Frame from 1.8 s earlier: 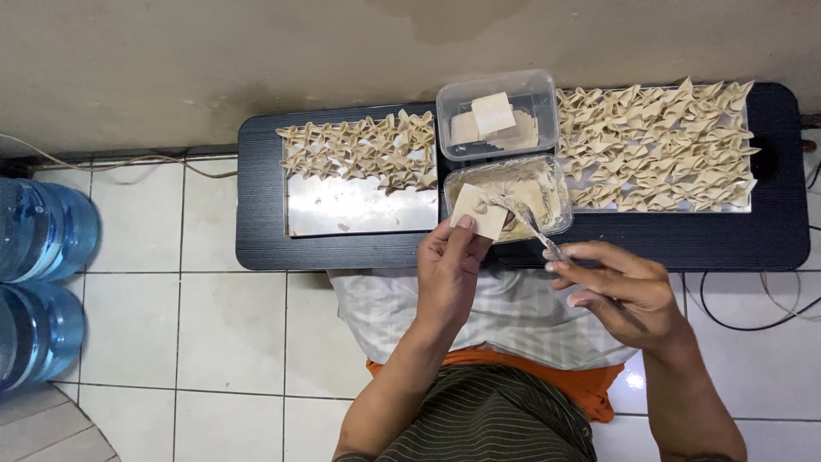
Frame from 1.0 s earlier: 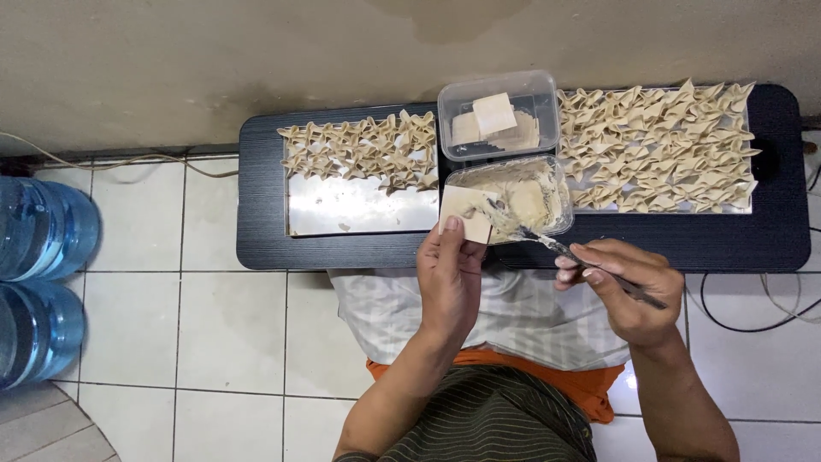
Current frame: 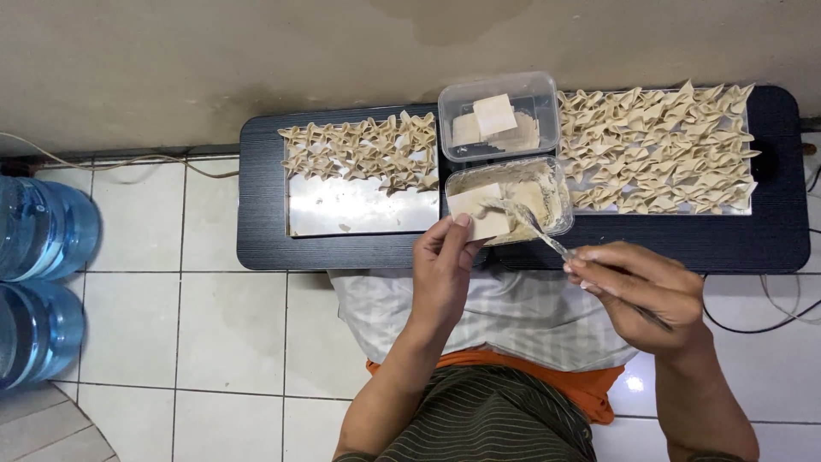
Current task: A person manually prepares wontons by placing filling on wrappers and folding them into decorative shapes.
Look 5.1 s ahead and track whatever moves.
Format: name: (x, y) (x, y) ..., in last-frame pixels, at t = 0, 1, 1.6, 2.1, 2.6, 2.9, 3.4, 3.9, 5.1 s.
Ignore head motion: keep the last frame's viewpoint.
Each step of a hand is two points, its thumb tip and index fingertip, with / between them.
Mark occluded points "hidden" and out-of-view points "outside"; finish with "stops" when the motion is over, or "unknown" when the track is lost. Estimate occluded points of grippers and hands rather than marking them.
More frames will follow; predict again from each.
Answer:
left hand: (464, 220)/(477, 233) (455, 222)/(471, 229) (454, 224)/(468, 226) (461, 223)/(481, 215) (464, 219)/(477, 241) (455, 217)/(479, 217) (467, 228)/(484, 229) (461, 224)/(465, 228) (470, 228)/(487, 223)
right hand: (585, 283)/(577, 269) (605, 276)/(587, 259) (598, 279)/(589, 254) (585, 293)/(570, 277) (585, 286)/(582, 273) (602, 285)/(591, 264) (603, 290)/(586, 270) (600, 294)/(576, 280) (598, 291)/(591, 278)

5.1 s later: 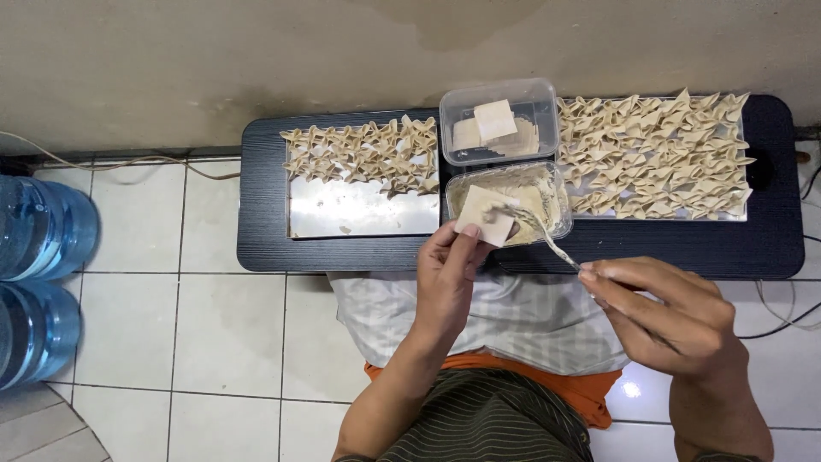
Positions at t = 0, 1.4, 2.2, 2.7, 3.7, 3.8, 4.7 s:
square wonton wrapper: (486, 216) (467, 211) (492, 227) (477, 225) (482, 217) (487, 218) (479, 217)
left hand: (471, 231)/(488, 226) (453, 227)/(464, 231) (469, 229)/(488, 231) (454, 228)/(465, 237) (466, 233)/(485, 241) (474, 236)/(483, 249) (460, 224)/(477, 225)

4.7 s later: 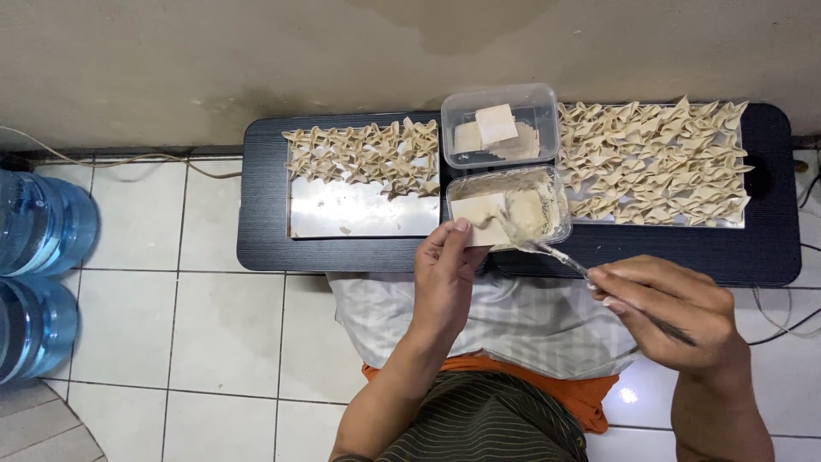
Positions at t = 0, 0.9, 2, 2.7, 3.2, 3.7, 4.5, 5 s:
square wonton wrapper: (481, 219) (482, 217) (471, 213) (470, 210) (472, 205) stops
metal fork: (589, 273) (587, 276) (592, 290) (619, 244) (578, 211) (579, 208) (588, 198) (607, 194)
left hand: (462, 226)/(479, 227) (466, 228)/(483, 236) (450, 223)/(458, 248) (450, 219)/(467, 240) (455, 216)/(472, 215) (461, 212)/(477, 222) (463, 210)/(475, 234) (462, 207)/(470, 234)
right hand: (606, 301)/(600, 278) (611, 306)/(601, 287) (611, 318)/(599, 305) (638, 253)/(628, 235) (571, 206)/(562, 204) (577, 204)/(568, 204) (600, 190)/(579, 194) (635, 183)/(609, 187)

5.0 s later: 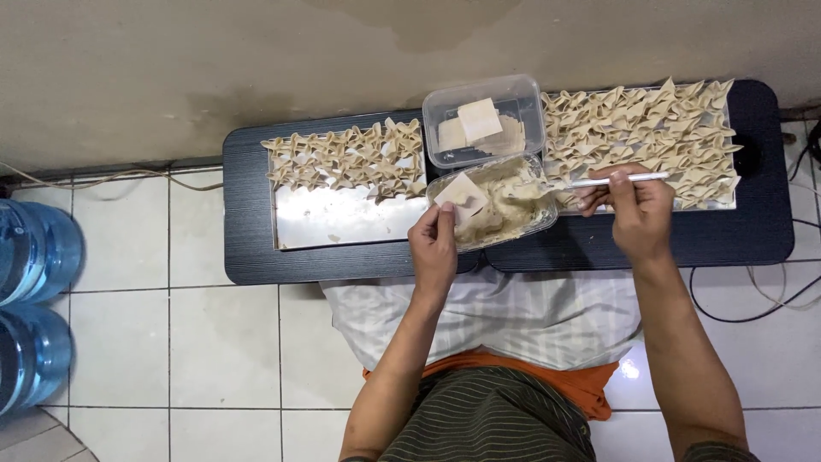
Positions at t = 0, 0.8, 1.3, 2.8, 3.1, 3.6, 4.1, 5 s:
square wonton wrapper: (462, 199) (463, 201) (455, 201) (446, 199) (444, 200) (438, 199) stops
metal fork: (590, 182) (588, 184) (590, 191) (575, 193) (587, 200) (567, 231) (544, 251) (564, 239)
left hand: (446, 205)/(457, 231) (452, 212)/(465, 231) (444, 213)/(454, 238) (434, 211)/(444, 242) (429, 211)/(443, 236) (423, 213)/(431, 237) (419, 219)/(441, 228) (426, 215)/(432, 225)
right hand: (617, 170)/(592, 175) (627, 172)/(599, 174) (621, 187)/(599, 181) (607, 192)/(585, 182) (610, 202)/(591, 189) (586, 246)/(579, 234) (575, 275)/(556, 265) (581, 268)/(581, 251)

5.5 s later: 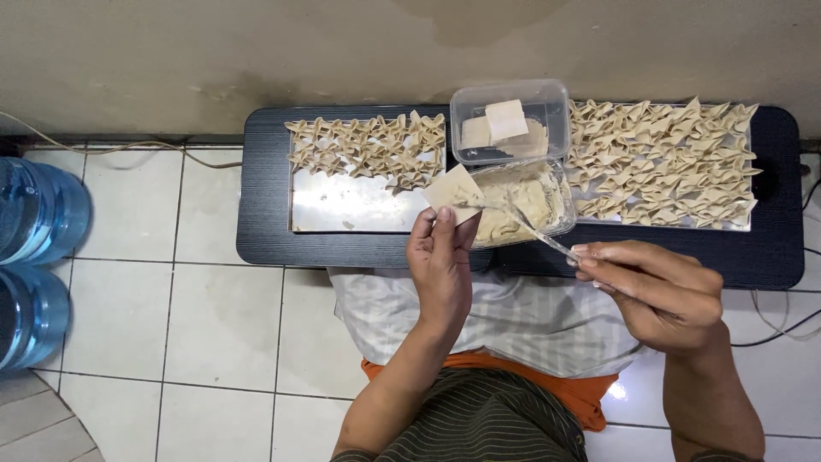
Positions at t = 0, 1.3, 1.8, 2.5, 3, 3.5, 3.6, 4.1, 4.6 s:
square wonton wrapper: (454, 194) (457, 194) (461, 201) (471, 200) (471, 200) (473, 194) (467, 194) (461, 190) (471, 195)
metal fork: (573, 257) (572, 260) (595, 254) (596, 236) (594, 235) (596, 234) (600, 232) (593, 224) (581, 203)
left hand: (444, 212)/(455, 220) (447, 219)/(456, 236) (445, 213)/(454, 224) (457, 207)/(470, 218) (458, 202)/(467, 219) (457, 201)/(469, 220) (452, 201)/(466, 212) (445, 200)/(448, 217) (455, 205)/(463, 208)
right hand: (597, 277)/(589, 267) (604, 285)/(587, 272) (614, 277)/(619, 263) (635, 253)/(622, 234) (631, 248)/(618, 233) (640, 255)/(626, 232) (642, 250)/(629, 232) (605, 235)/(598, 221) (584, 201)/(580, 197)

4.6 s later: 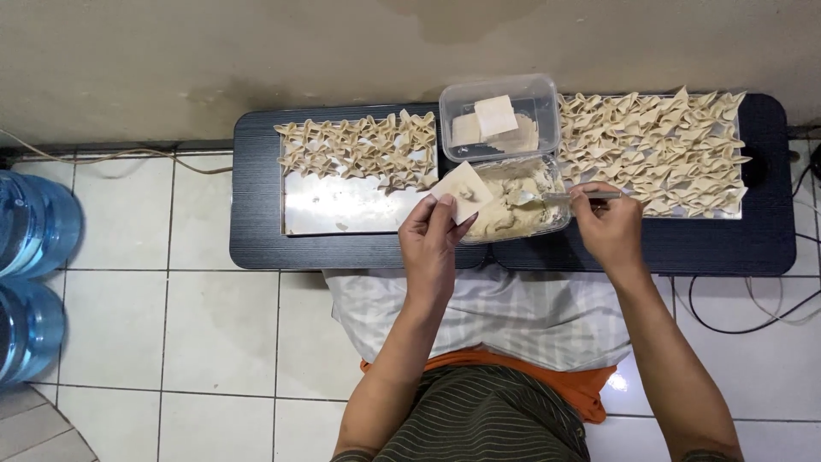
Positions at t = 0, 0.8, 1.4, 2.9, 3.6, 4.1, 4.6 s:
square wonton wrapper: (462, 193) (490, 205) (493, 204) (476, 198) stops
metal fork: (572, 196) (561, 219) (561, 219) (586, 187) (597, 198) (576, 217) (578, 212)
left hand: (446, 203)/(454, 206) (467, 214)/(480, 215) (479, 214)/(490, 214) (460, 206)/(473, 213) (462, 206)/(474, 212) (461, 206)/(470, 229) (463, 213)/(474, 235)
right hand: (576, 195)/(571, 191) (524, 214)/(521, 193) (524, 205)/(521, 194) (599, 185)/(608, 184) (611, 196)/(611, 195) (576, 216)/(575, 208) (598, 209)/(592, 205)

